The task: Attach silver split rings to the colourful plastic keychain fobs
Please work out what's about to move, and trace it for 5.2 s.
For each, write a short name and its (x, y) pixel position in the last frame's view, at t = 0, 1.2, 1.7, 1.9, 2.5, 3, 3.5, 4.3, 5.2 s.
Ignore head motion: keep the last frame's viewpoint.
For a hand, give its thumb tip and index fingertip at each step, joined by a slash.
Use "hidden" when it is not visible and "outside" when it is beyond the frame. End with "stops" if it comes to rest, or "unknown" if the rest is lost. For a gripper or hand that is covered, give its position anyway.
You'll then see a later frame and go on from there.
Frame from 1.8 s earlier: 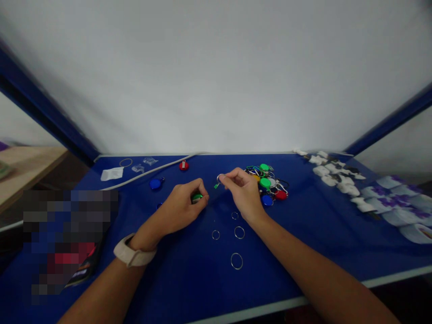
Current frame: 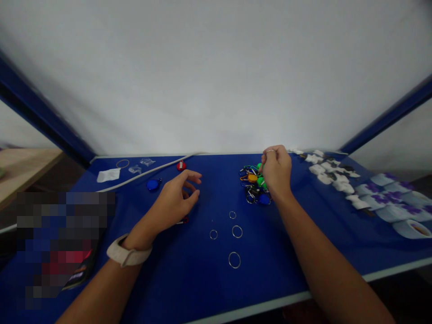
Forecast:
red keychain fob: (181, 167) (181, 167) (182, 178) (181, 184) (179, 205) (187, 193) (200, 194) (204, 194) hidden
small silver split ring: (232, 215) (232, 215) (232, 215) (232, 215) (233, 215) (227, 206) (210, 192) (210, 193) hidden
left hand: (199, 190)/(201, 179) (159, 179)/(165, 166) (184, 183)/(186, 165) (189, 191)/(186, 167) (181, 204)/(181, 193) (187, 197)/(192, 191) (202, 198)/(208, 190) (205, 199)/(212, 193) (206, 195)/(217, 193)

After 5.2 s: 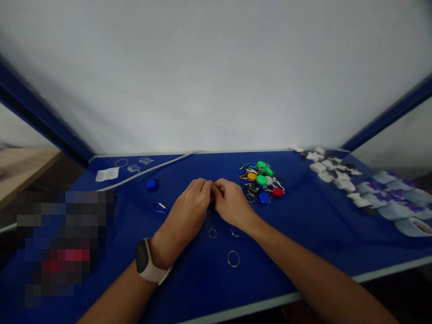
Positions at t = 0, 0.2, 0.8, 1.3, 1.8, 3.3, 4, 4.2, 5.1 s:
red keychain fob: hidden hidden (170, 169) (171, 173) (182, 176) (190, 179) (196, 182) (199, 184) (192, 177)
red carabiner clip: (178, 219) (178, 219) (178, 219) (185, 220) (197, 194) (207, 187) (210, 185) stops
left hand: (204, 194)/(215, 192) (205, 192)/(215, 189) (179, 170)/(172, 160) (180, 174)/(176, 169) (193, 180)/(188, 175) (198, 181)/(189, 177) (202, 185)/(193, 180) (205, 188)/(195, 181) (201, 181)/(189, 175)
right hand: (211, 188)/(210, 195) (211, 186)/(209, 194) (194, 211)/(188, 207) (187, 221)/(187, 220) (200, 198)/(197, 196) (209, 193)/(212, 193) (210, 189)/(212, 192) (210, 187)/(212, 193) (210, 184)/(211, 193)

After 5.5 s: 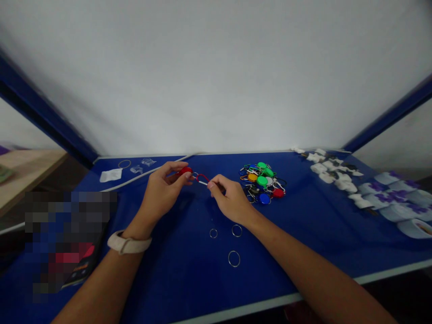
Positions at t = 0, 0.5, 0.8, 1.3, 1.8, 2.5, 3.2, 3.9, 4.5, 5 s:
red keychain fob: (185, 172) (150, 164) (153, 164) (162, 165) (177, 169) (181, 173) (181, 173) (183, 176) (183, 179) (183, 180)
red carabiner clip: (203, 179) hidden hidden hidden hidden hidden hidden (188, 170) (185, 170) (182, 169)
blue carabiner clip: hidden (162, 207) (171, 205) (191, 201) (199, 208) stops
left hand: (193, 173)/(187, 167) (149, 158)/(139, 160) (157, 162)/(147, 159) (168, 167)/(161, 160) (179, 173)/(179, 163) (186, 176)/(183, 167) (189, 177)/(182, 167) (190, 177)/(183, 171) stops
right hand: (208, 183)/(208, 190) (178, 237)/(167, 213) (180, 222)/(174, 212) (200, 202)/(194, 194) (199, 211)/(199, 207) (203, 203)/(199, 200) (209, 192)/(206, 191) (210, 192)/(205, 193) (203, 201)/(204, 202) (201, 213)/(204, 208)

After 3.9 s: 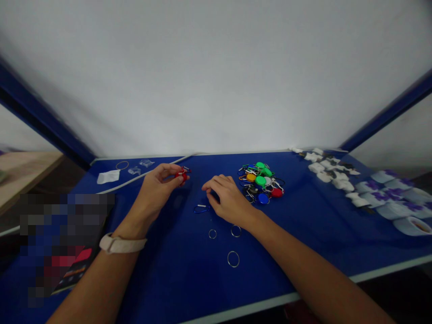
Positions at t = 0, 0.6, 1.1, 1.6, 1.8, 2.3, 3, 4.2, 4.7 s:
red keychain fob: (182, 176) (181, 179) (182, 180) (185, 183) (185, 183) (186, 182) (188, 181) (186, 186) (192, 193)
blue carabiner clip: (200, 209) (200, 209) (200, 209) (199, 211) (199, 208) (202, 200) stops
large silver split ring: (236, 231) (236, 231) (236, 231) (236, 231) (236, 231) (236, 231) (236, 231) (224, 219) (207, 194)
left hand: (188, 178)/(182, 172) (189, 178)/(180, 173) (189, 178)/(179, 171) (191, 181)/(187, 173) (194, 185)/(188, 178) (194, 186)/(187, 180) (195, 187)/(188, 177) (196, 190)/(185, 182) (206, 199)/(204, 203)
right hand: (209, 192)/(204, 193) (202, 202)/(203, 203) (200, 214)/(203, 208) (200, 213)/(205, 210) (201, 208)/(205, 207) (204, 201)/(206, 203) (204, 202)/(204, 201) (225, 215)/(226, 218) (209, 192)/(210, 193)

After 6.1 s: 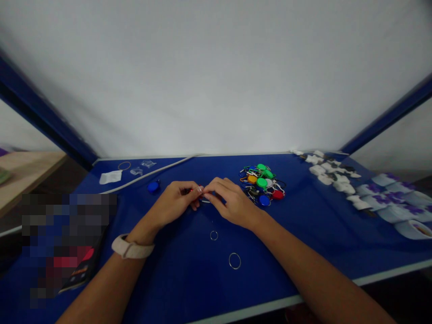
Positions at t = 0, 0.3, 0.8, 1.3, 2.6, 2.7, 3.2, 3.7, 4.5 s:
large silver split ring: (203, 192) (202, 191) (204, 190) (203, 188) (203, 198) (203, 198) (203, 200) (206, 197) (205, 200)
left hand: (207, 190)/(202, 201) (207, 190)/(203, 203) (202, 188)/(205, 190) (201, 184)/(202, 189) (203, 191)/(204, 183) (203, 192)/(204, 184) (203, 195)/(207, 189) stops
right hand: (207, 196)/(203, 196) (206, 197)/(203, 198) (209, 191)/(208, 196) (207, 193)/(204, 195) (210, 199)/(207, 204) (209, 199)/(207, 204) (210, 199)/(208, 204) (213, 201)/(209, 204) (214, 203)/(208, 205)

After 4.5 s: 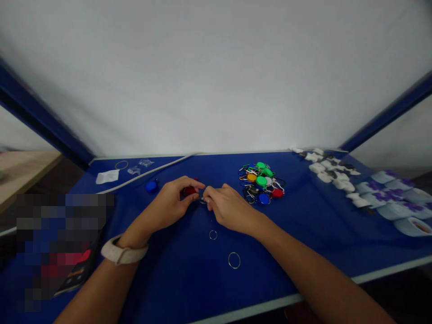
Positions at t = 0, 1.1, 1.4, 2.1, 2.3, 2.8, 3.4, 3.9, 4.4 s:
large silver split ring: (203, 200) (204, 204) (204, 201) (203, 192) (205, 195) (210, 190) stops
left hand: (199, 194)/(205, 189) (198, 198)/(210, 194) (200, 196)/(214, 192) (200, 187)/(206, 179) (201, 190)/(209, 182) (201, 191)/(209, 183) (202, 191)/(209, 184) (203, 193)/(211, 186) (204, 195)/(211, 188)
right hand: (213, 202)/(207, 204) (211, 202)/(207, 204) (208, 201)/(207, 207) (206, 192)/(203, 190) (205, 196)/(205, 198) (211, 188)/(213, 193) (211, 187)/(215, 194) (209, 190)/(213, 193) (213, 186)/(217, 193)

